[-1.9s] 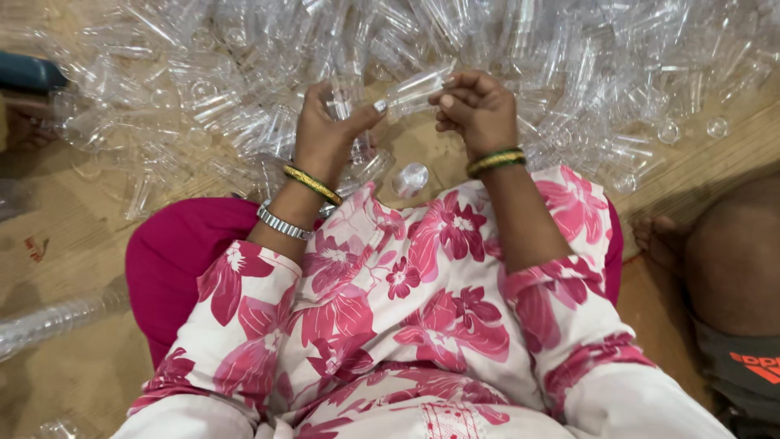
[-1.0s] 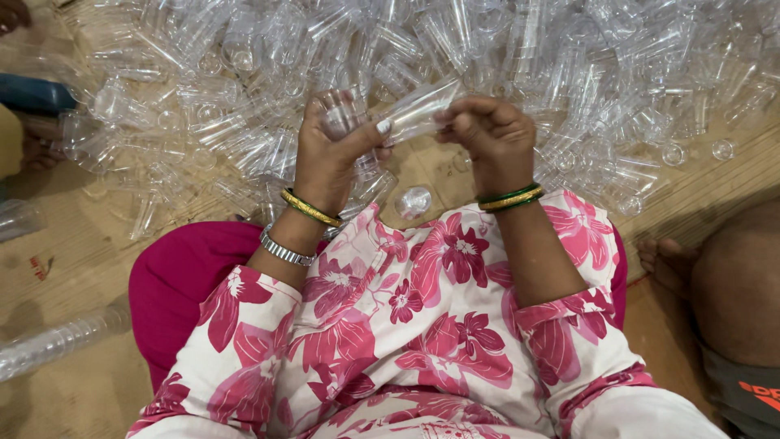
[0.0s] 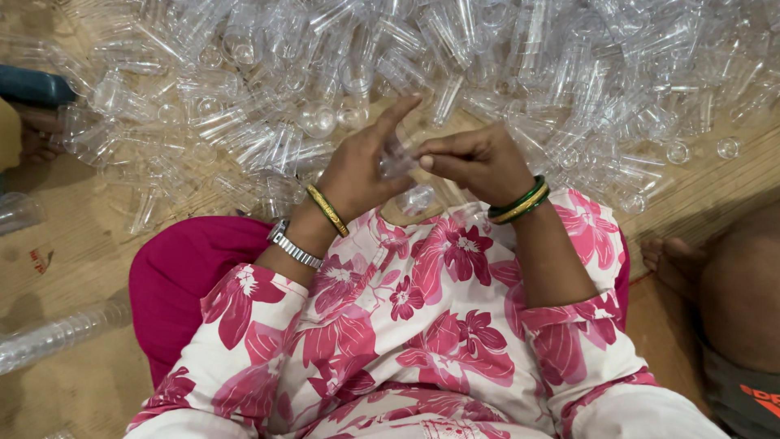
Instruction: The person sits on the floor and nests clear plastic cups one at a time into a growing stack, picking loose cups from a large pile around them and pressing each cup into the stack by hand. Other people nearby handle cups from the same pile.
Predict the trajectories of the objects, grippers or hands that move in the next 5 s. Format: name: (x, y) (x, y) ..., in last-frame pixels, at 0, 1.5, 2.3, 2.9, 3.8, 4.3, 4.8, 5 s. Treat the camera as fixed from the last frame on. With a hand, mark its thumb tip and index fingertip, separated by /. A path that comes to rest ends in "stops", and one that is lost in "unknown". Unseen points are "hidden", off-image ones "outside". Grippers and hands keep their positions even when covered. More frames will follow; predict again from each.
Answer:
long stack of clear plastic cups: (392, 156) (397, 150) (362, 114) (360, 114) (349, 121) (347, 120) (351, 121) (367, 120)
clear plastic cup: hidden hidden hidden (427, 137) (411, 104) (417, 102) (404, 112) (454, 62)
clear plastic cup: hidden hidden hidden hidden hidden hidden (451, 169) (472, 141)
left hand: (411, 179)/(410, 103) (411, 170)/(398, 93) (400, 132)/(356, 77) (392, 129)/(350, 82) (374, 122)/(349, 84) (377, 121)/(348, 83) (381, 122)/(352, 87) (402, 138)/(376, 92)
right hand: (435, 153)/(428, 148) (440, 132)/(426, 117) (433, 136)/(440, 73) (438, 121)/(451, 114) (442, 125)/(436, 111) (454, 113)/(449, 102) (446, 117)/(442, 106) (465, 99)/(459, 91)

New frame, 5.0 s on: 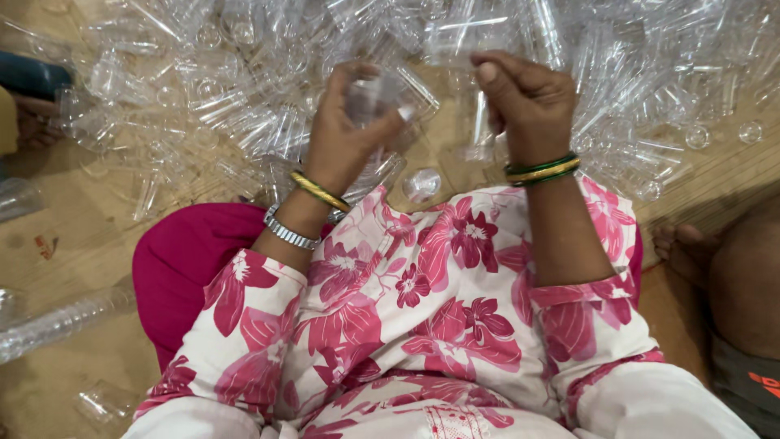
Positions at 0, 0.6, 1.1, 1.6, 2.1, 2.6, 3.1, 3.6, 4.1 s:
long stack of clear plastic cups: (372, 102) (367, 114) (360, 95) (403, 114) (377, 89) (363, 92) (356, 100) (399, 110) (375, 87)
clear plastic cup: (480, 124) (445, 86) (433, 95) hidden hidden hidden hidden hidden hidden
clear plastic cup: hidden hidden hidden hidden (499, 91) (465, 88) (420, 93) (464, 69) hidden
left hand: (408, 121)/(380, 72) (387, 104)/(380, 90) (395, 107)/(365, 69) (419, 147)/(402, 100) (402, 120)/(378, 89) (395, 103)/(369, 84) (389, 112)/(369, 82) (415, 152)/(385, 103) (398, 122)/(379, 98)
right hand: (474, 79)/(467, 71) (477, 89)/(475, 79) (474, 85)/(470, 75) (475, 108)/(473, 90) (492, 134)/(509, 124) (476, 100)/(488, 76) (451, 114)/(456, 98) (482, 80)/(475, 71) (406, 115)/(420, 76)

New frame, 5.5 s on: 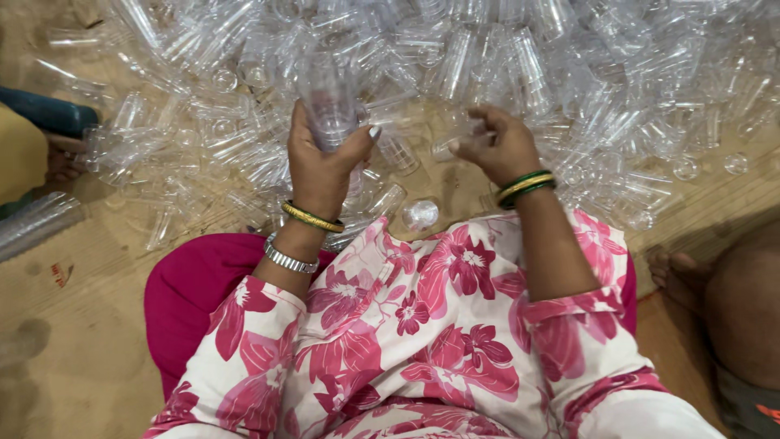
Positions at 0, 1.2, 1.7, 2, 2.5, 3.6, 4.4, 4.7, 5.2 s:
long stack of clear plastic cups: (331, 110) (411, 152) (377, 124) (355, 118) (364, 108) (393, 130) (361, 112) (351, 113) (359, 98)
clear plastic cup: (458, 137) (437, 130) hidden hidden hidden hidden hidden hidden hidden
clear plastic cup: hidden hidden (430, 128) (426, 117) (480, 96) hidden hidden hidden hidden
left hand: (370, 130)/(342, 101) (414, 184)/(395, 138) (399, 153)/(380, 126) (387, 139)/(370, 125) (393, 144)/(369, 119) (404, 171)/(380, 127) (393, 140)/(375, 121) (383, 138)/(367, 119) (392, 141)/(366, 109)
right hand: (458, 138)/(469, 108) (460, 148)/(454, 105) (452, 130)/(452, 121) (452, 132)/(451, 119) (517, 85)/(506, 89) (492, 100)/(507, 63) (455, 129)/(453, 120) (444, 132)/(445, 123) (454, 123)/(452, 116)

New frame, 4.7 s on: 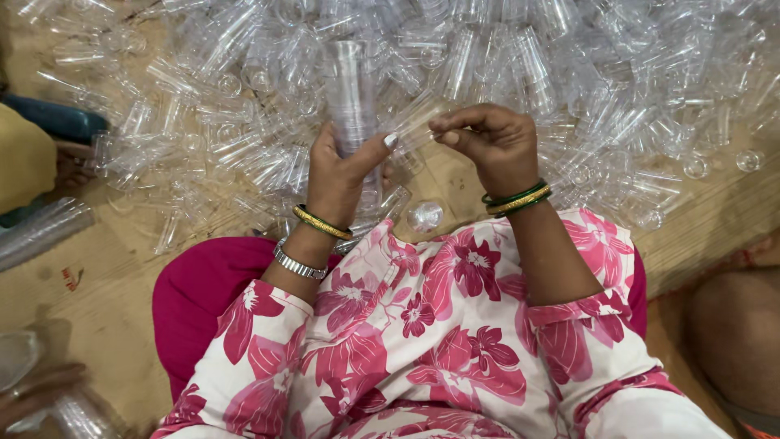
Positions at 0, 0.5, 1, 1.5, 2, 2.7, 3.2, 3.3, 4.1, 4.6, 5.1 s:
long stack of clear plastic cups: (355, 116) (361, 101) (407, 137) (384, 109) (370, 111) (355, 108) (435, 132) (425, 138) (360, 130) (377, 117) (389, 123)
clear plastic cup: (417, 124) (425, 124) (452, 82) hidden hidden hidden hidden hidden hidden hidden hidden
clear plastic cup: hidden hidden hidden hidden (428, 128) (420, 129) (476, 96) (458, 103) hidden hidden hidden
left hand: (387, 140)/(371, 122) (396, 144)/(369, 111) (415, 178)/(397, 144) (405, 155)/(386, 134) (398, 147)/(380, 130) (395, 155)/(368, 111) (425, 191)/(405, 148) (428, 187)/(407, 148) (314, 110)/(394, 122) (334, 113)/(397, 135) (352, 120)/(403, 143)
right hand: (447, 134)/(449, 125) (458, 125)/(456, 117) (488, 108)/(482, 99) (452, 144)/(447, 102) (447, 125)/(448, 125) (450, 148)/(445, 136) (496, 104)/(506, 54) (476, 120)/(479, 70) (424, 173)/(394, 147) (426, 172)/(399, 145) (434, 164)/(412, 129)

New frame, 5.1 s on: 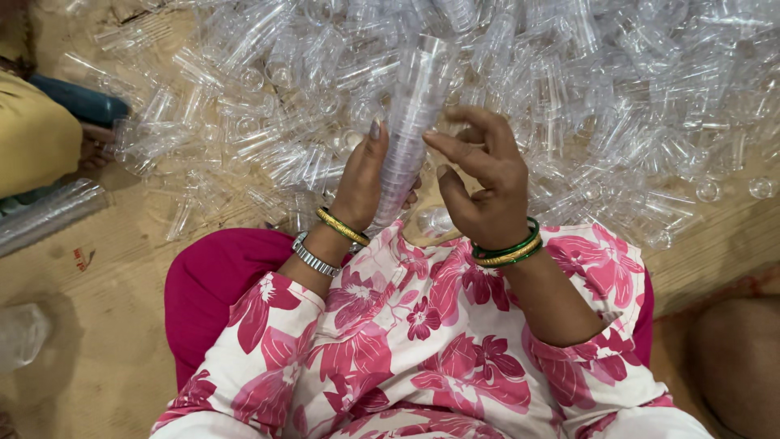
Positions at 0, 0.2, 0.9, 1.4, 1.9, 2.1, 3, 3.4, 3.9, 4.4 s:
long stack of clear plastic cups: (411, 128) (413, 128) (427, 123) (440, 147) (423, 179) (216, 210) (52, 359) (91, 369) stops
short stack of clear plastic cups: hidden hidden hidden hidden (526, 85) (557, 84) (517, 114) (408, 162) (380, 131) (389, 135)
left hand: (372, 122)/(418, 148) (379, 127)/(414, 139) (438, 173)/(396, 85) (433, 203)/(424, 109) (434, 190)/(425, 108) (281, 140)/(246, 102) (163, 255)/(134, 243) (427, 185)/(391, 89) (402, 142)/(375, 116) (414, 142)/(387, 120)
right hand: (449, 171)/(431, 135) (450, 167)/(432, 137) (465, 152)/(470, 105) (468, 135)/(479, 140) (554, 79)/(591, 62) (593, 76)/(622, 66) (535, 101)/(545, 90) (454, 148)/(448, 137) (488, 145)/(493, 116) (497, 124)/(500, 100)

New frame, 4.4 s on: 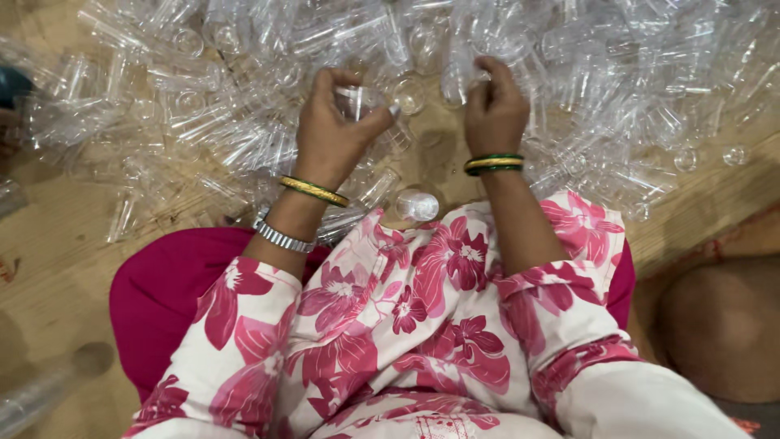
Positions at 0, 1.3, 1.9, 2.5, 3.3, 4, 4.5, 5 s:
short stack of clear plastic cups: (358, 102) (341, 91) (339, 88) (407, 146) (416, 139) (385, 124) (359, 121) (369, 122)
clear plastic cup: (461, 73) (429, 95) (503, 126) (424, 194) (429, 194) (515, 114) (426, 98) (437, 81)
left hand: (387, 110)/(355, 85) (380, 102)/(347, 53) (351, 87)/(333, 50) (432, 178)/(413, 120) (446, 172)/(419, 123) (418, 129)/(400, 107) (396, 129)/(370, 92) (406, 147)/(374, 92)
right hand: (476, 85)/(478, 58) (457, 120)/(465, 55) (505, 99)/(502, 63) (432, 206)/(436, 158) (434, 204)/(430, 170) (532, 57)/(525, 54) (450, 109)/(458, 51) (458, 101)/(454, 92)

